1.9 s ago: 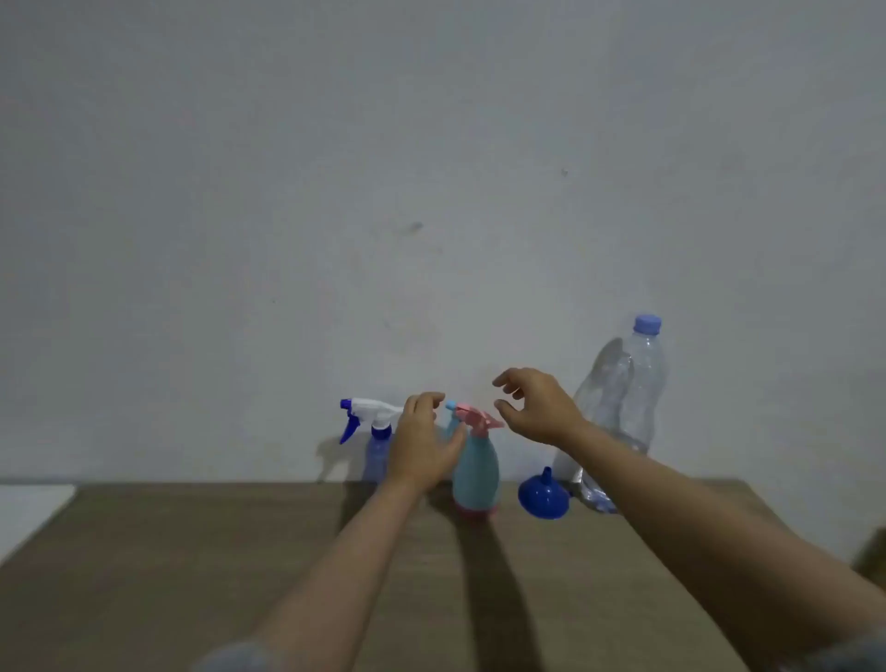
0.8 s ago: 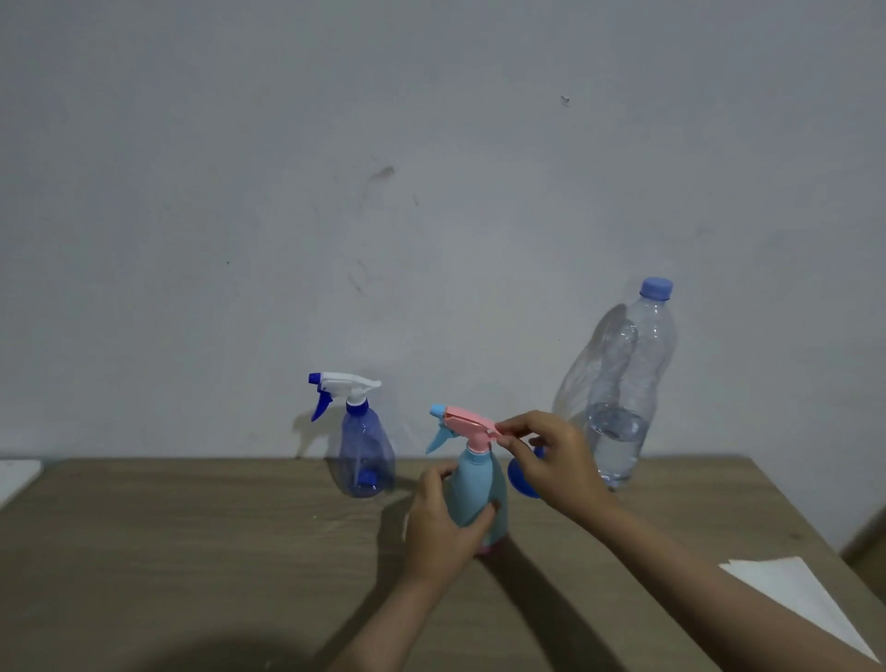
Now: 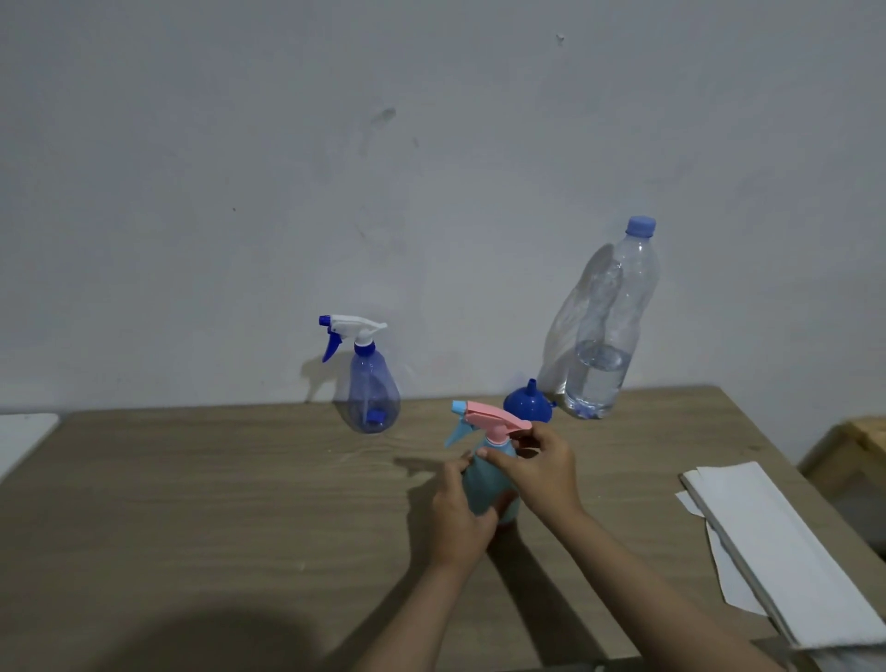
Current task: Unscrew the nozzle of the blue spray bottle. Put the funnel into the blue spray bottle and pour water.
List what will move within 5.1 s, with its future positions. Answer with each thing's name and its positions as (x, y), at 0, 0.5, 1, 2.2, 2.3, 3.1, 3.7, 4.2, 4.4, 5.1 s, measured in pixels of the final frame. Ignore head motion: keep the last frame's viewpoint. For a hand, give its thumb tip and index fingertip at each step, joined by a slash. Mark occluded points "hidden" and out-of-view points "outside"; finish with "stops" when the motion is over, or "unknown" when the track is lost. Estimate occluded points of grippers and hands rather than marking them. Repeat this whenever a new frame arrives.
pink and blue spray nozzle: (490, 420) (494, 425) (506, 428) (569, 414) (561, 450) (543, 476) stops
blue funnel: (527, 403) (527, 403) (527, 403) (527, 403) (527, 403) (527, 403) (526, 369) (510, 375) (504, 390) (500, 418)
right hand: (480, 452)/(502, 429) (483, 456)/(506, 426) (494, 454)/(498, 438) (581, 433)/(585, 445) (573, 464)/(575, 472) (533, 416)/(513, 380) (516, 375)/(510, 334) (514, 381)/(533, 358) (506, 399)/(522, 369) (509, 438)/(536, 389)

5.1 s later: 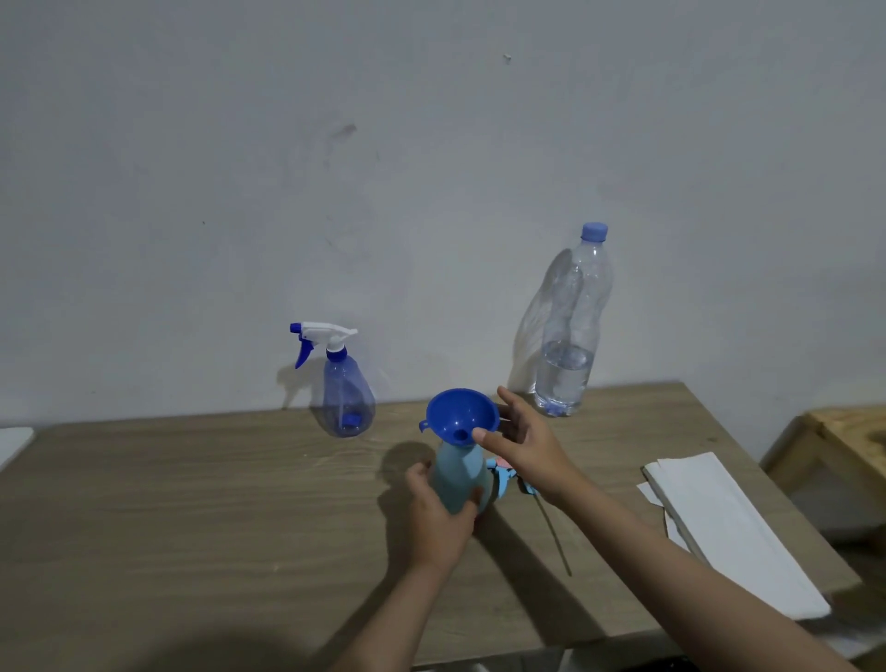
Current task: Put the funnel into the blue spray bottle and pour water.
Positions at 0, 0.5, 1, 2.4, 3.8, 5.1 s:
large clear water bottle: (573, 324) (573, 324) (581, 329) (613, 411) (606, 400) (577, 396)
small blue bottle cap: (594, 231) (594, 231) (599, 236) (648, 294) (645, 557) (623, 560)
left hand: (479, 491)/(432, 463) (603, 418)/(565, 390) (621, 302)/(566, 280) (656, 387)/(610, 353) (648, 389)/(595, 356) (503, 424)/(423, 396)
right hand: (468, 435)/(497, 388) (603, 302)/(610, 280) (597, 243)/(598, 235) (649, 308)/(651, 283) (636, 567)/(647, 554) (547, 390)/(568, 300)

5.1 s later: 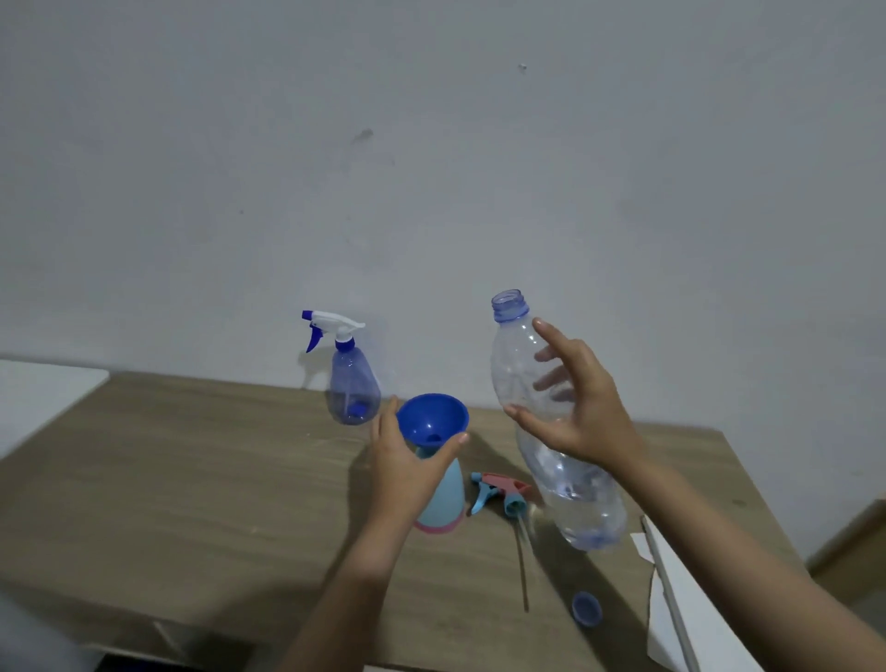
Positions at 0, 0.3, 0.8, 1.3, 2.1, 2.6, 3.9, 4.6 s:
large clear water bottle: (554, 423) (587, 470) (624, 520) (629, 521) (638, 518) (638, 525) (606, 432) (605, 424)
left hand: (468, 437)/(402, 396) (463, 439)/(413, 399) (460, 442)/(411, 400) (458, 445)/(413, 400) (459, 446)/(414, 402) (455, 445)/(412, 400) (456, 447)/(413, 406) (457, 490)/(420, 454)
right hand: (511, 409)/(538, 318) (509, 434)/(488, 338) (523, 477)/(480, 391) (519, 482)/(466, 400) (522, 475)/(469, 396) (524, 483)/(472, 403) (575, 415)/(658, 343) (405, 445)/(404, 364)

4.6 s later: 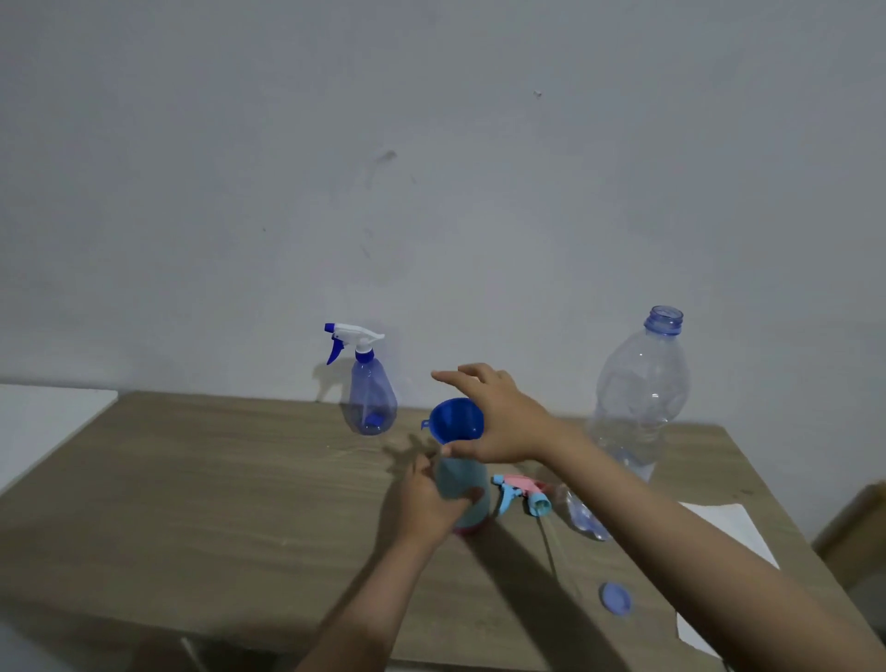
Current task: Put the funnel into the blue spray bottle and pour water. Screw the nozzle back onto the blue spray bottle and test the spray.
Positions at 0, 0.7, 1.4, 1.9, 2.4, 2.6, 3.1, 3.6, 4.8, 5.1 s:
pink and blue spray nozzle: (522, 489) (522, 489) (522, 489) (520, 488) (525, 416) (536, 352) (503, 350) (460, 427) (477, 422) (475, 423)
blue funnel: (455, 421) (516, 451) (477, 566) stops
left hand: (488, 488)/(447, 457) (473, 495)/(444, 459) (472, 495)/(442, 455) (474, 497)/(444, 455) (473, 498)/(444, 456) (472, 500)/(443, 455) (476, 496)/(442, 459) (472, 500)/(444, 454) stops
right hand: (442, 446)/(435, 369) (488, 473)/(526, 440) (465, 577)/(504, 559) (518, 498)/(529, 484) (528, 436)/(555, 399) (528, 379)/(562, 354) (484, 373)/(519, 354) (455, 451)/(475, 423) (454, 456)/(473, 435) (448, 458)/(467, 439)

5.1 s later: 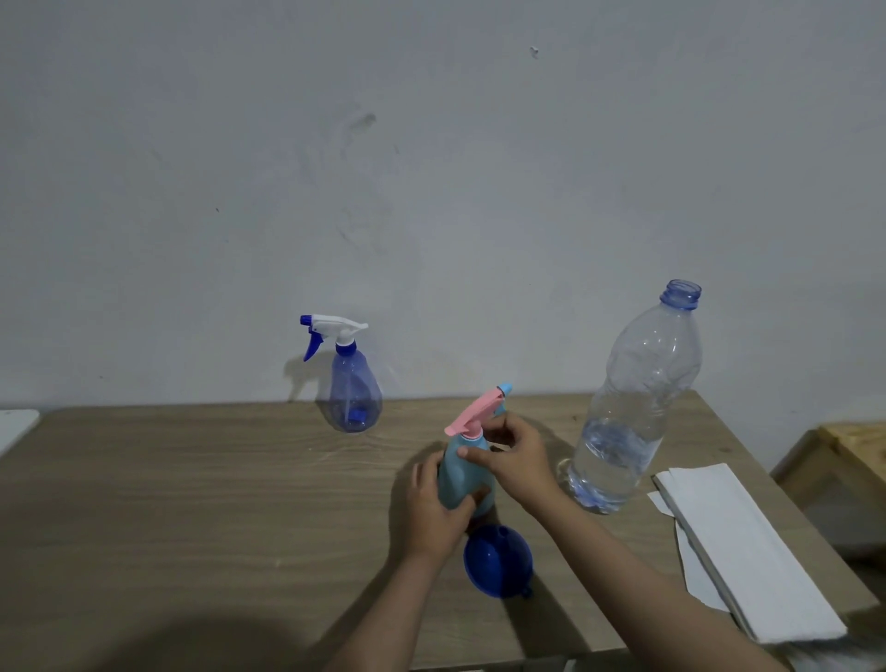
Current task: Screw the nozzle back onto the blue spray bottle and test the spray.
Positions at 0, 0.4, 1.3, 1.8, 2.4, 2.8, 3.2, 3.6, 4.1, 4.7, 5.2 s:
light blue spray bottle with pink base: (464, 477) (465, 477) (463, 477) (461, 478) (451, 485) (410, 493) (395, 635) (408, 650) (410, 552) (460, 437) (445, 387)
pink and blue spray nozzle: (478, 412) (476, 412) (473, 412) (473, 412) (474, 411) (433, 393) (346, 503) (356, 526) (398, 420) (454, 338) (432, 343)
left hand: (481, 492)/(448, 452) (486, 489)/(449, 450) (485, 491)/(444, 452) (486, 496)/(444, 452) (476, 498)/(443, 455) (364, 531)/(330, 490) (244, 604)/(181, 569) (231, 636)/(167, 610) (335, 550)/(277, 500) (470, 452)/(439, 403) (455, 406)/(427, 374)
right hand: (458, 452)/(475, 431) (458, 448)/(472, 431) (454, 446)/(472, 431) (455, 443)/(469, 430) (444, 431)/(503, 405) (403, 402)/(411, 404) (312, 545)/(305, 532) (326, 565)/(331, 566) (359, 449)/(363, 424) (452, 333)/(465, 338) (449, 345)/(451, 336)

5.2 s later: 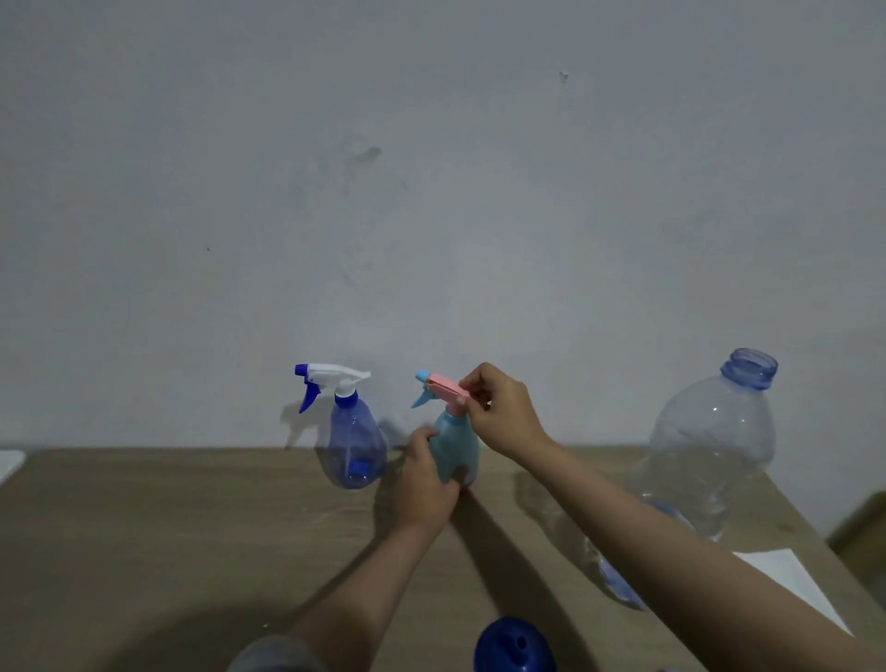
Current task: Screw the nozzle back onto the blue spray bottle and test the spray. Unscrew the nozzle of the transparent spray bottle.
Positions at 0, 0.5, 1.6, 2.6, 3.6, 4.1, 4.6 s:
transparent blue-tinted spray bottle: (354, 443) (354, 443) (398, 480) (472, 546) (472, 553) (475, 547) (477, 540)
white and blue spray nozzle: (331, 378) (331, 378) (368, 402) (474, 478) (484, 486) (483, 479) (544, 349)
left hand: (467, 469)/(435, 431) (459, 459)/(429, 425) (411, 487)/(376, 459) (497, 572)/(468, 536) (496, 572)/(468, 534) (499, 573)/(470, 536) (498, 574)/(463, 545)
right hand: (461, 401)/(464, 391) (455, 388)/(458, 380) (405, 403)/(406, 400) (468, 508)/(481, 490) (478, 517)/(491, 490) (473, 505)/(483, 480) (536, 396)/(566, 378)

